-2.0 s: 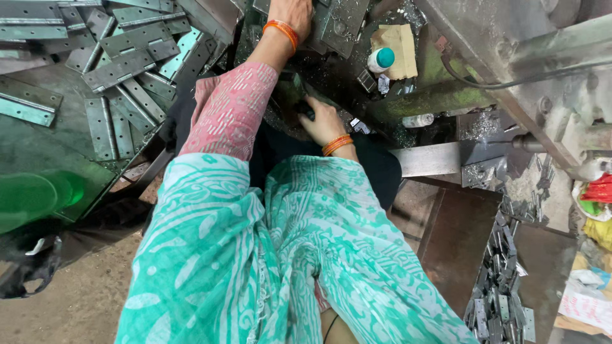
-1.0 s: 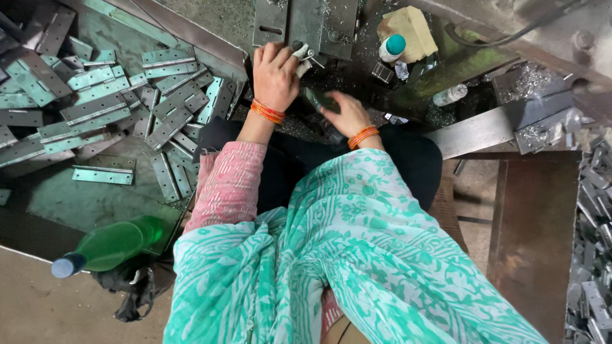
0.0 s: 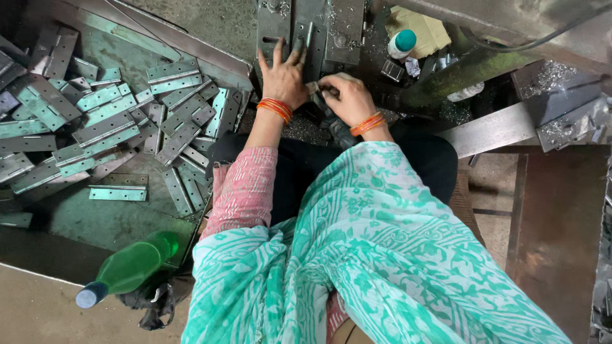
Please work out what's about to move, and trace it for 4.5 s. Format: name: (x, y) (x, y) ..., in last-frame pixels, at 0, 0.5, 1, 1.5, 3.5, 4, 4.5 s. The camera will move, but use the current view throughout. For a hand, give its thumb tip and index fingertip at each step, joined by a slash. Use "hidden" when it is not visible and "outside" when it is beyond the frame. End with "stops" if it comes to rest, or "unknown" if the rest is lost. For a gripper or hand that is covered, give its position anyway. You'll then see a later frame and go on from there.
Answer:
metal crank handle with black grip: (330, 119) (321, 123) (321, 112) (324, 125) (320, 88) (319, 87) (318, 96)
steel butt hinge: (308, 43) (308, 27) (308, 29) (310, 23) hidden hidden hidden
steel butt hinge: (183, 189) (183, 189) (183, 189) (183, 189) (183, 189) (181, 184) (157, 172)
left hand: (311, 85)/(302, 51) (300, 60)/(303, 32) (300, 57)/(301, 41) (308, 46)/(304, 29) (209, 119)/(198, 110) (194, 165)/(159, 166) (156, 161)/(122, 150)
right hand: (323, 96)/(322, 83) (323, 155)/(323, 134) (327, 139)/(328, 120) (327, 154)/(326, 134) (342, 110)/(341, 93) (341, 108)/(341, 93) (331, 119)/(330, 103)

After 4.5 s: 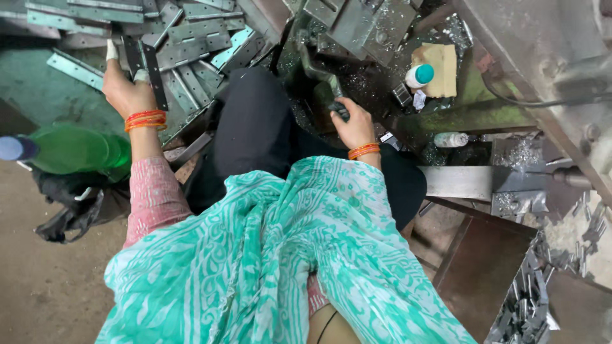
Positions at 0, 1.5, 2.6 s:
metal crank handle with black grip: (331, 86) (331, 122) (336, 114)
steel butt hinge: (145, 71) (357, 24) hidden
left hand: (139, 69)/(108, 37) (341, 47)/(346, 38) (351, 37)/(348, 36)
right hand: (332, 113)/(338, 99) (323, 145)/(331, 126) (333, 129)/(342, 107)

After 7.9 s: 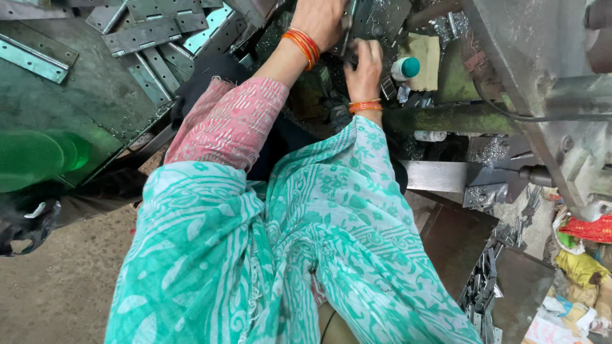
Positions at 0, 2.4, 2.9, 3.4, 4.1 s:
metal crank handle with black grip: (331, 97) (324, 99) (313, 113) (321, 71) (322, 71)
steel butt hinge: (154, 75) (154, 75) (154, 75) (154, 75) (136, 69)
right hand: (349, 59)/(354, 40) (318, 119)/(325, 99) (300, 133)/(306, 112) (331, 101)/(337, 84) (330, 99)/(336, 83)

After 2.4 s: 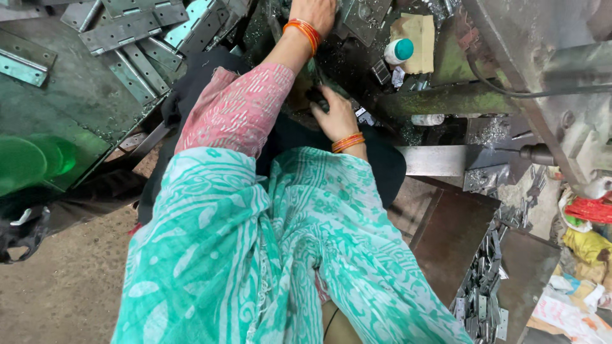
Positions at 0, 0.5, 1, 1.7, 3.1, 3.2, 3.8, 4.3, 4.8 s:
metal crank handle with black grip: (317, 88) (306, 102) (311, 58) (311, 58) (314, 84) (311, 82) (317, 84) (317, 84) (303, 91)
steel butt hinge: (136, 74) (136, 74) (136, 74) (120, 67) outside outside outside outside outside
right hand: (312, 109)/(318, 88) (295, 125)/(300, 102) (324, 89)/(328, 71) (323, 87)/(328, 70) (290, 131)/(298, 113) (289, 131)/(298, 114) (297, 125)/(323, 107) (326, 118)/(346, 98) (292, 123)/(309, 98)

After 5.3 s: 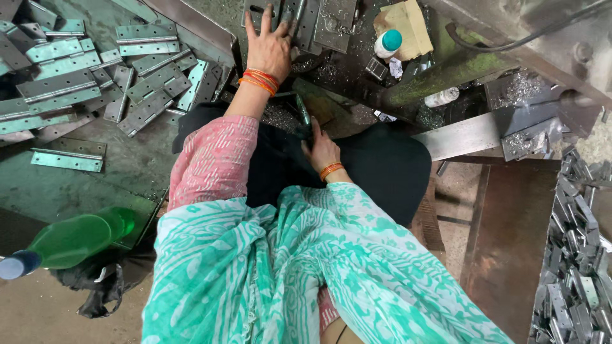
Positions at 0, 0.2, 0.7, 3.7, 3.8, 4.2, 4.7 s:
metal crank handle with black grip: (304, 117) (304, 111) (307, 112) (309, 107) (309, 104) (309, 106) (316, 106)
steel butt hinge: (300, 19) (302, 10) (305, 13) hidden (306, 13) (301, 28) (309, 37)
left hand: (296, 49)/(294, 21) (294, 41)/(292, 22) (300, 28)/(297, 18) unknown
right hand: (301, 142)/(314, 113) (303, 137)/(315, 108) (313, 139)/(315, 110) (313, 134)/(316, 111) (313, 128)/(317, 105) (309, 122)/(313, 103) (322, 93)/(332, 65)

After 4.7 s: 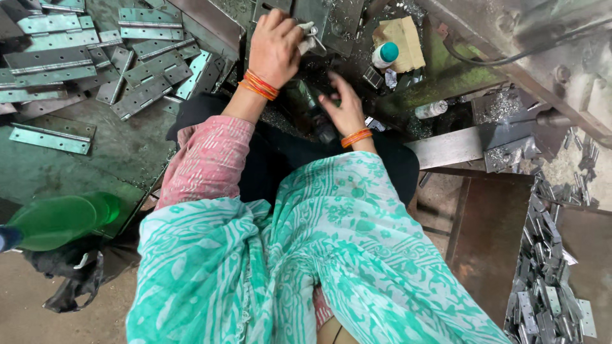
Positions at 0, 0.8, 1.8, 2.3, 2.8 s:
steel butt hinge: (312, 40) (308, 29) (317, 27) hidden hidden
left hand: (297, 47)/(298, 34) (308, 63)/(304, 35) (304, 34)/(307, 20) (305, 37)/(303, 36) (305, 34)/(306, 35)
right hand: (319, 96)/(331, 70) (315, 77)/(313, 66) (312, 136)/(314, 114) (313, 127)/(315, 108) (312, 140)/(313, 121)

